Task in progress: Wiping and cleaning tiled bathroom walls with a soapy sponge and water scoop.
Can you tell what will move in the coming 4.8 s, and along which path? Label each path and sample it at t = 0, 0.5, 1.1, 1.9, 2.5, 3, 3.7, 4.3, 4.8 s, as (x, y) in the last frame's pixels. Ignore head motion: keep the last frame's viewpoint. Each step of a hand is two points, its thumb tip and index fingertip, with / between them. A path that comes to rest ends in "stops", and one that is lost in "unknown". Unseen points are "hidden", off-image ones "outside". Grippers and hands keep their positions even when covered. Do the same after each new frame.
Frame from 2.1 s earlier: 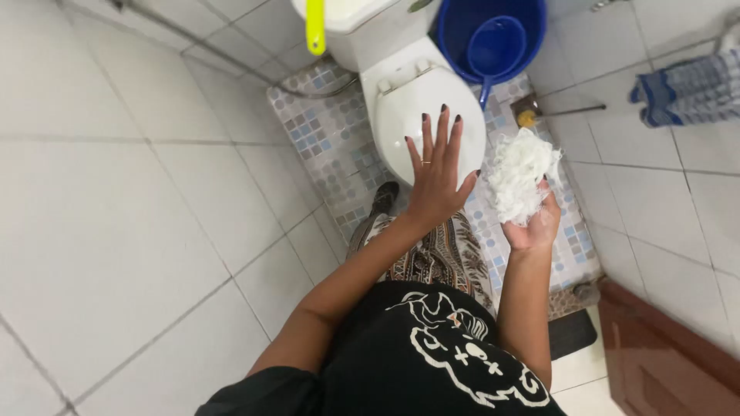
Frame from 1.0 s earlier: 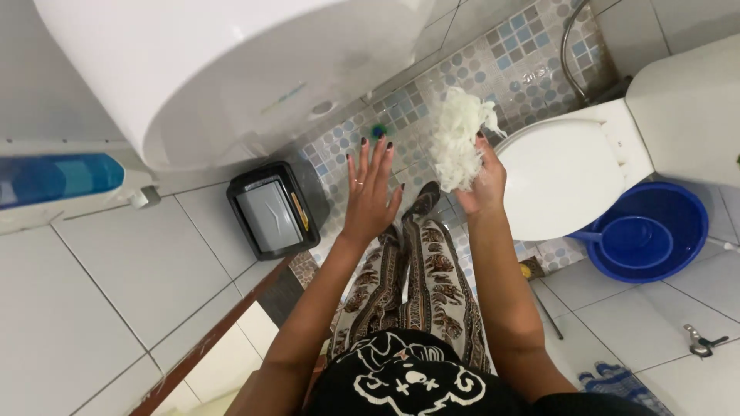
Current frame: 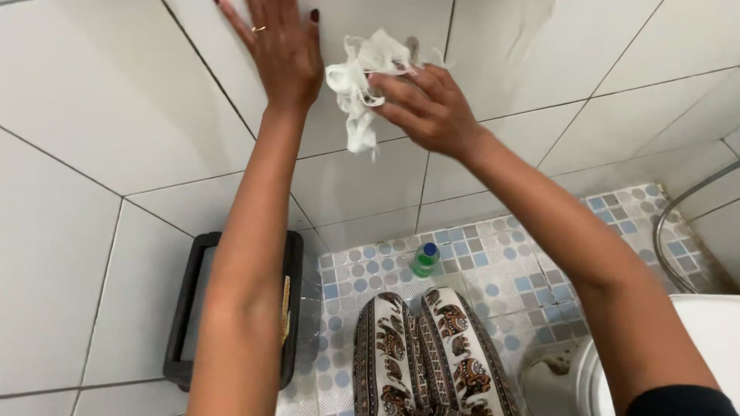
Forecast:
white soapy mesh sponge: (370, 81) (367, 91) (406, 78) (379, 150) outside (270, 47) (293, 121) (319, 187) (301, 155)
left hand: (306, 17)/outside (301, 19)/outside (305, 21)/outside (316, 31)/outside (279, 32)/outside (299, 69)/(197, 4) (205, 82)/(197, 14) (219, 107)/(203, 46) (251, 116)/(244, 100)
right hand: (385, 106)/(382, 103) (374, 93)/(361, 85) (404, 73)/(415, 76) (384, 149)/(370, 143) outside unknown

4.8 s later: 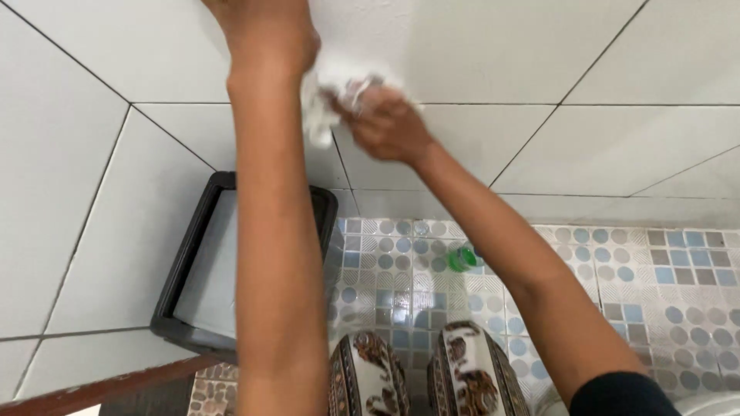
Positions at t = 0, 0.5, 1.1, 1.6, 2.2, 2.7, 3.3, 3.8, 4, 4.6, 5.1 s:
white soapy mesh sponge: (341, 102) (536, 80) (482, 117) (386, 124) (395, 158) (431, 148) (479, 196) (527, 129) (465, 102) (442, 124) (338, 204)
left hand: (281, 24)/outside (417, 146)/(393, 113) (372, 142)/(370, 113) (364, 143)/(358, 113) (388, 154)/(381, 124) (398, 156)/(394, 128) (401, 161)/(408, 132) (409, 165)/(409, 125) (408, 157)/(390, 123) (382, 180)/(355, 158) (187, 371)/(197, 365)
right hand: (362, 124)/(336, 108) (512, 118)/(503, 105) (459, 148)/(467, 134) (378, 153)/(372, 146) (366, 179)/(372, 154) (422, 173)/(423, 166) (464, 188)/(476, 198) (482, 152)/(495, 137) (456, 146)/(458, 125) (413, 139)/(424, 132) (332, 196)/(328, 192)

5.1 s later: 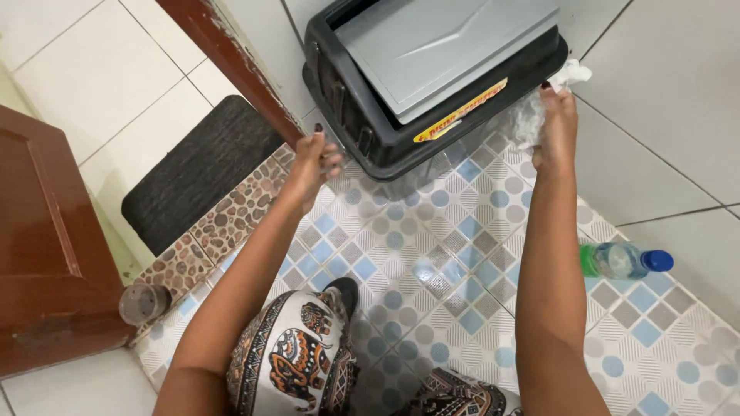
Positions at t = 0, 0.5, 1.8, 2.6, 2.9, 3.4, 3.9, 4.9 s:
white soapy mesh sponge: (546, 102) (567, 86) (274, 186) (289, 177) (335, 200) (340, 193) (362, 120) outside
black trash bin with grey lid: (437, 64) (420, 77) (115, 206) (201, 120) (212, 141) (200, 167) (178, 102) (178, 102)
left hand: (318, 132)/(322, 138) (322, 129)/(335, 140) (14, 263)/(35, 245) (101, 153)/(112, 140) (130, 174)/(137, 161) (137, 222)/(145, 217) (243, 144)/(213, 139) outside
right hand: (552, 87)/(547, 82) (562, 92)/(572, 87) (265, 190)/(268, 189) (293, 166)/(287, 163) (339, 193)/(334, 190) (346, 188)/(338, 185) unknown

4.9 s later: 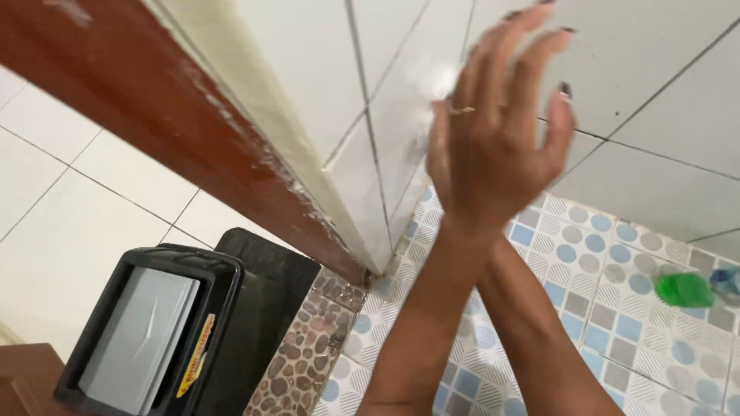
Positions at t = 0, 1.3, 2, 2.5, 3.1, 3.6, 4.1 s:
white soapy mesh sponge: (430, 87) (440, 29) (557, 77) (563, 21) (620, 93) (635, 104) hidden
left hand: (550, 88)/(551, 39) (416, 129)/(440, 92) (554, 98)/(595, 50) (533, 120)/(557, 75) (519, 124)/(535, 74) (523, 117)/(541, 68) (525, 123)/(542, 78)
right hand: (359, 129)/(368, 111) (420, 90)/(432, 52) (560, 100)/(554, 92) (561, 65)/(554, 58) (623, 108)/(618, 101) (635, 106)/(632, 112) unknown

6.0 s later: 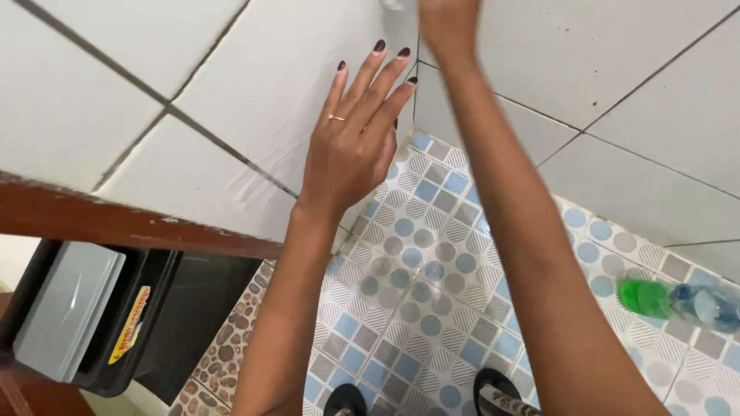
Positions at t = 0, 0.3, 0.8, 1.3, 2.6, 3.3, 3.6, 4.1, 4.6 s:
white soapy mesh sponge: (397, 6) (408, 131) (405, 149) (398, 164) outside outside (283, 85) hidden hidden
left hand: (383, 120)/(411, 88) (372, 116)/(401, 82) (384, 114)/(407, 89) (378, 122)/(412, 96) (237, 170)/(225, 145) (325, 188)/(331, 125) (186, 152)/(143, 74) unknown
right hand: outside (398, 133)/(401, 139) (385, 149)/(389, 150) (365, 167)/(367, 177) (214, 42)/outside outside (276, 144)/(255, 80) unknown

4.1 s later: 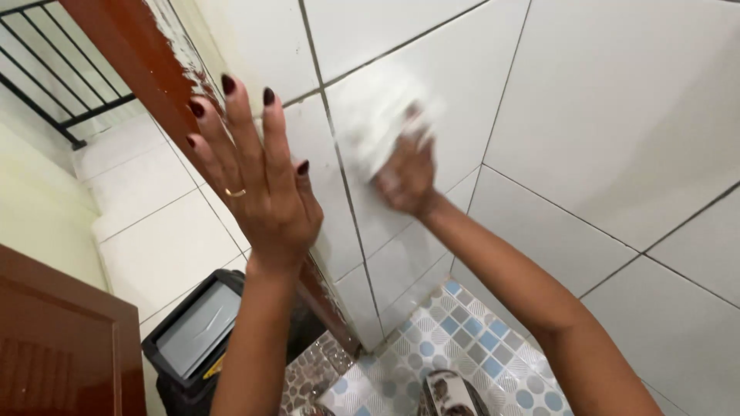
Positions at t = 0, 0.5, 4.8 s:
left hand: (296, 162)/(267, 107) (201, 83)/(165, 8) (302, 146)/(189, 83)

